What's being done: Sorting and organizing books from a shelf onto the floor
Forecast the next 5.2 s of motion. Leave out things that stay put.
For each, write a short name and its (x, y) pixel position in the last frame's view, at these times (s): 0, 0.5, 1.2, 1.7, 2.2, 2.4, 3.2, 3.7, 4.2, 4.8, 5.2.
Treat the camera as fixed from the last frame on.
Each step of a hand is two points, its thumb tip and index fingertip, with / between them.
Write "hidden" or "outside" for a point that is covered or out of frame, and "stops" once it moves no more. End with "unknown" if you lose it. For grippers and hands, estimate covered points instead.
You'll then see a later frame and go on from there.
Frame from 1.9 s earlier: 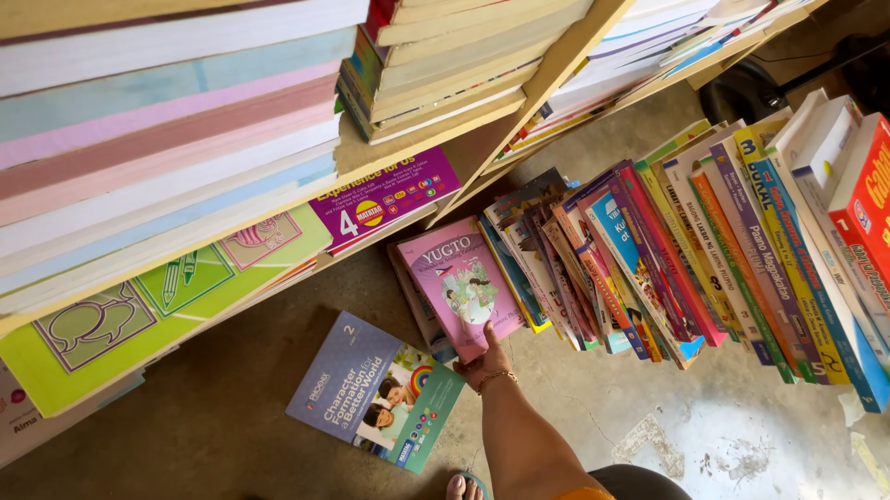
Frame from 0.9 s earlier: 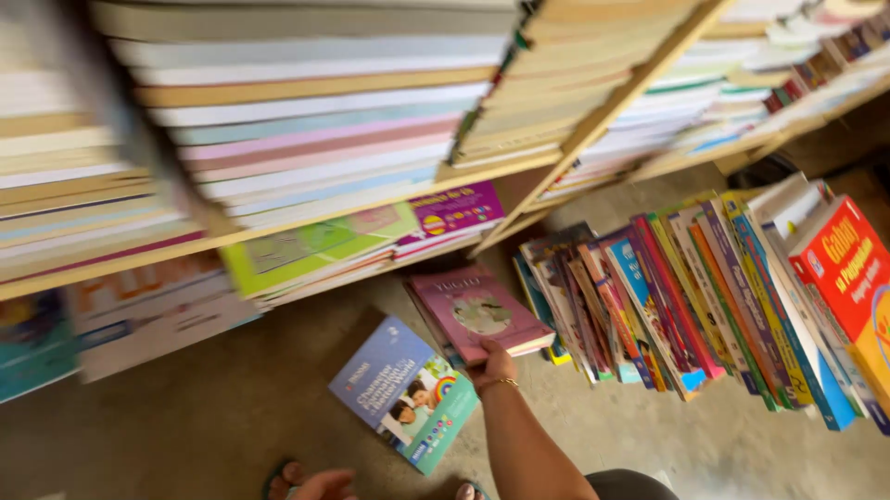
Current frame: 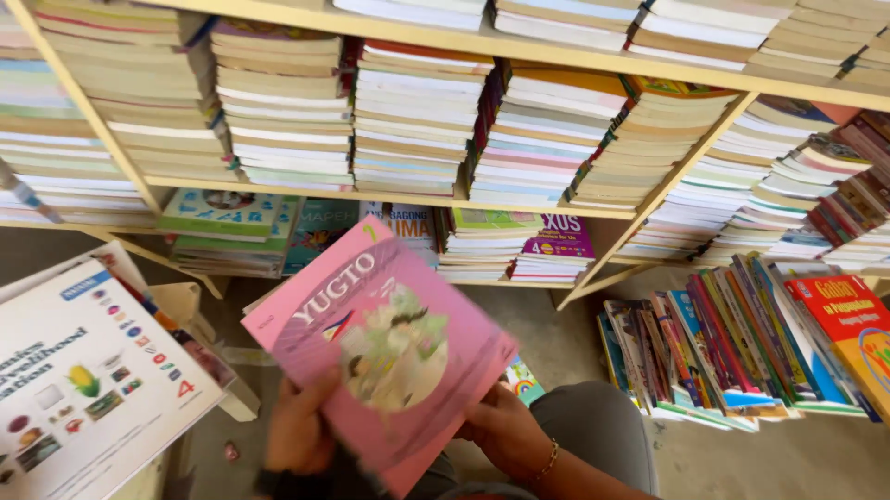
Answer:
pink Yugto workbook: (382, 350) (361, 411) (372, 410) (377, 405) (385, 401) (388, 406) (393, 409) (394, 390) (392, 389) (347, 376) (336, 299)
Bagong Lakbay book with red title: hidden hidden (294, 429) (310, 457) (314, 458) (317, 460) (314, 451) (299, 388) (302, 397) (355, 493) (382, 419)
left hand: (329, 378)/(325, 358) (300, 418)/(277, 394) (293, 422)/(293, 396) (297, 422)/(293, 394) (297, 429)/(300, 389) (307, 424)/(302, 393) (316, 423)/(308, 392) (319, 437)/(311, 404) (334, 454)/(324, 423) (332, 456)/(330, 448) (297, 353)/(304, 347)
right hand: (466, 412)/(452, 387) (450, 442)/(442, 433) (458, 438)/(449, 416) (456, 433)/(451, 419) (468, 421)/(457, 404) (469, 424)/(458, 408) (471, 435)/(460, 429) (471, 417)/(459, 401) (469, 410)/(456, 385) (413, 432)/(406, 396) (421, 442)/(395, 421)

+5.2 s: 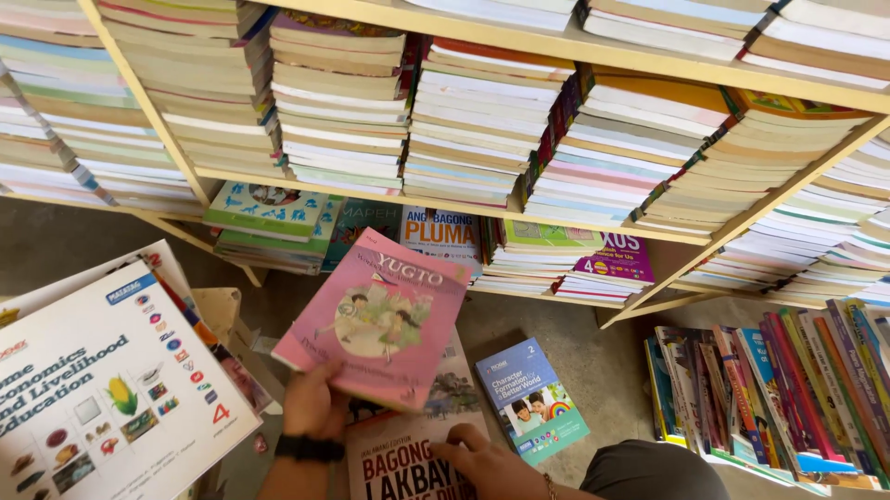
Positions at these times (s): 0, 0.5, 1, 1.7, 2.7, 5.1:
pink Yugto workbook: (375, 318) (328, 250) (272, 222) (318, 221) stops
Bagong Lakbay book with red title: (417, 437) (435, 404) (425, 409) (429, 427) (425, 444) (254, 240)
Bagong Lakbay book with blue title: hidden (360, 393) (360, 393) (353, 438) (340, 470) hidden
left hand: (332, 365)/(339, 359) (296, 294)/(297, 296) (285, 267)/(262, 257) (354, 395)/(368, 388) (338, 434)/(347, 417) (280, 268)/(265, 268)
right hand: (461, 473)/(434, 449) (469, 458)/(451, 445) (455, 457)/(473, 461) (485, 443)/(496, 387) (516, 473)/(496, 445) unknown

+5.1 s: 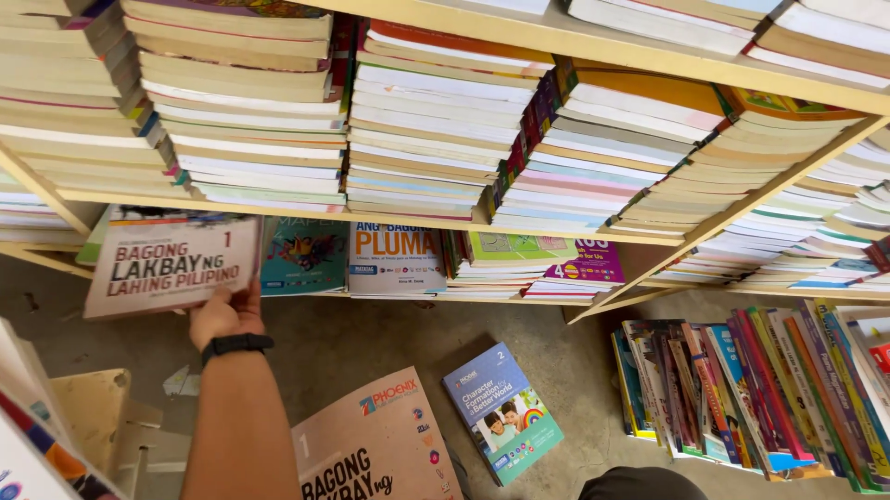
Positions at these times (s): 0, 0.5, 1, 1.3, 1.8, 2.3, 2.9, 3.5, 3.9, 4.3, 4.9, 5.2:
Bagong Lakbay book with red title: (175, 254) (172, 233) (164, 254) (164, 254) (164, 254) (164, 254) (164, 254) (164, 254) (164, 254) (164, 254) (164, 254) hidden
Bagong Lakbay book with blue title: hidden hidden (370, 466) (375, 494) outside outside (492, 391) (362, 353) (276, 301) (247, 278) (166, 253) (191, 257)
left hand: (215, 284)/(197, 283) (210, 277)/(185, 270) (274, 372)/(271, 369) (292, 497)/(308, 470) (323, 491)/(330, 432) outside/(336, 443) outside/(413, 465) (337, 434)/(344, 411) (264, 363)/(267, 348) (229, 336)/(228, 329) (206, 316)/(207, 311) (197, 293)/(205, 292)

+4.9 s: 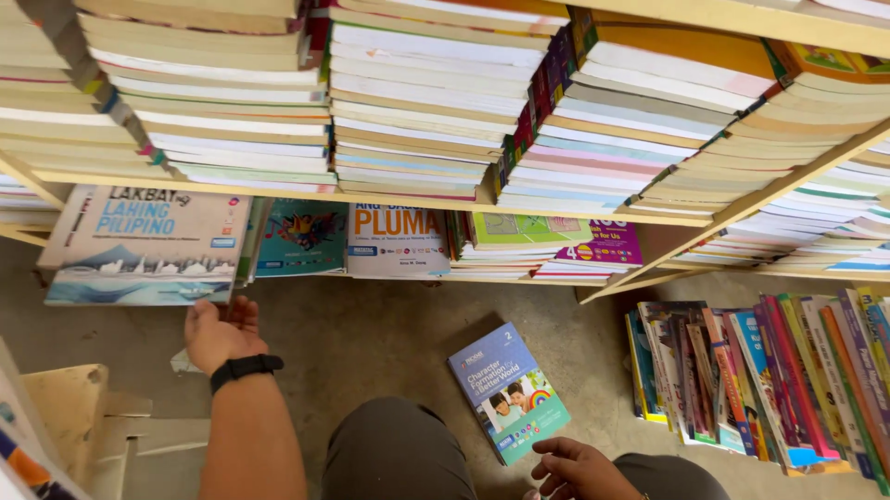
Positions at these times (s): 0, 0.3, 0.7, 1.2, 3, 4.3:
Bagong Lakbay book with blue title: (150, 239) (182, 243) (179, 231) stops
left hand: (199, 305)/(201, 299) (191, 280)/(198, 279) (224, 310)/(230, 313) (312, 378)/(312, 366) (349, 333)/(370, 329) (351, 405)/(363, 386)
right hand: (550, 462)/(535, 452) (556, 468)/(543, 456) (550, 471)/(537, 459) (543, 478)/(529, 461) outside outside/(869, 496)

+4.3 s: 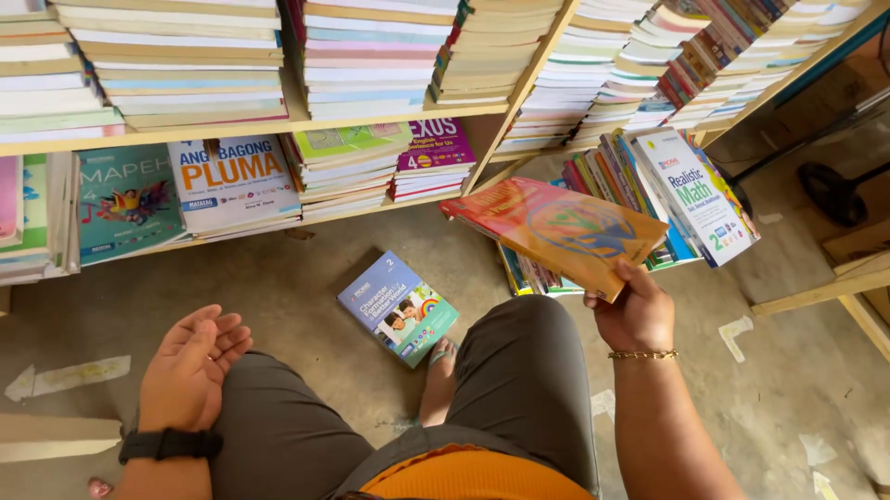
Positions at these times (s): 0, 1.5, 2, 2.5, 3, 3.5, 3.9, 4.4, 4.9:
red and orange Gabay book: (556, 232) (394, 294) (390, 283) (371, 298) stops
white Home Economics book: hidden hidden hidden outside outside (66, 414) (292, 355) (283, 361) (403, 246)
Realistic Math 4 book: hidden hidden hidden outside outside (230, 379) (185, 317) (167, 344) (276, 372)
left hand: (204, 328)/(216, 310) (305, 322)/(294, 313) (318, 321)/(315, 312) (237, 361)/(202, 313) outside (181, 483)/(186, 416) (279, 415)/(233, 360) (194, 397)/(205, 387) (189, 401)/(197, 389)
right hand: (626, 266)/(614, 254) (465, 316)/(455, 307) (445, 312)/(460, 310) (427, 319)/(431, 312) (414, 328)/(417, 316) (360, 324)/(323, 343) (358, 358)/(352, 344) (346, 343)/(344, 334) (451, 246)/(441, 241)

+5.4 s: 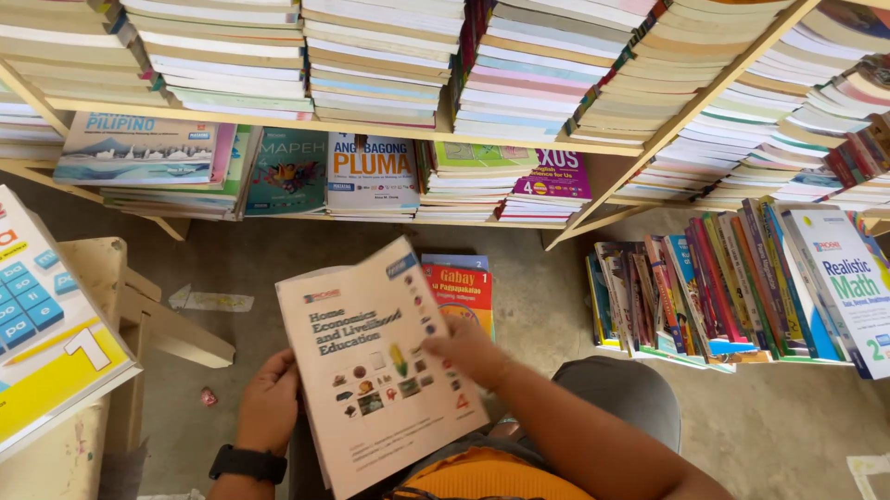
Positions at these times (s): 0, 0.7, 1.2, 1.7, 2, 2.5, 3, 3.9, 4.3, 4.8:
white Home Economics book: (378, 367) (374, 370) (368, 369) (359, 365) (352, 355) (352, 335) (375, 314) (501, 295) (572, 296) (536, 322)
Realistic Math 4 book: (309, 410) (275, 319) (269, 335) (254, 341) (241, 346) (268, 345) (352, 324) stops
left hand: (297, 366)/(307, 353) (300, 367)/(287, 363) (275, 421)/(285, 410) (264, 418)/(269, 408) (263, 432)/(257, 403) (269, 405)/(280, 391) (258, 342)/(231, 334) (347, 355)/(336, 344) (366, 357)/(356, 343) (369, 371)/(361, 344)
right hand: (429, 348)/(425, 339) (428, 375)/(419, 348) (422, 383)/(418, 352) (427, 396)/(410, 358) (423, 388)/(410, 360) (419, 362)/(407, 344) (412, 328)/(404, 320) (529, 307)/(527, 297) (616, 308)/(637, 293) (583, 299)/(585, 293)

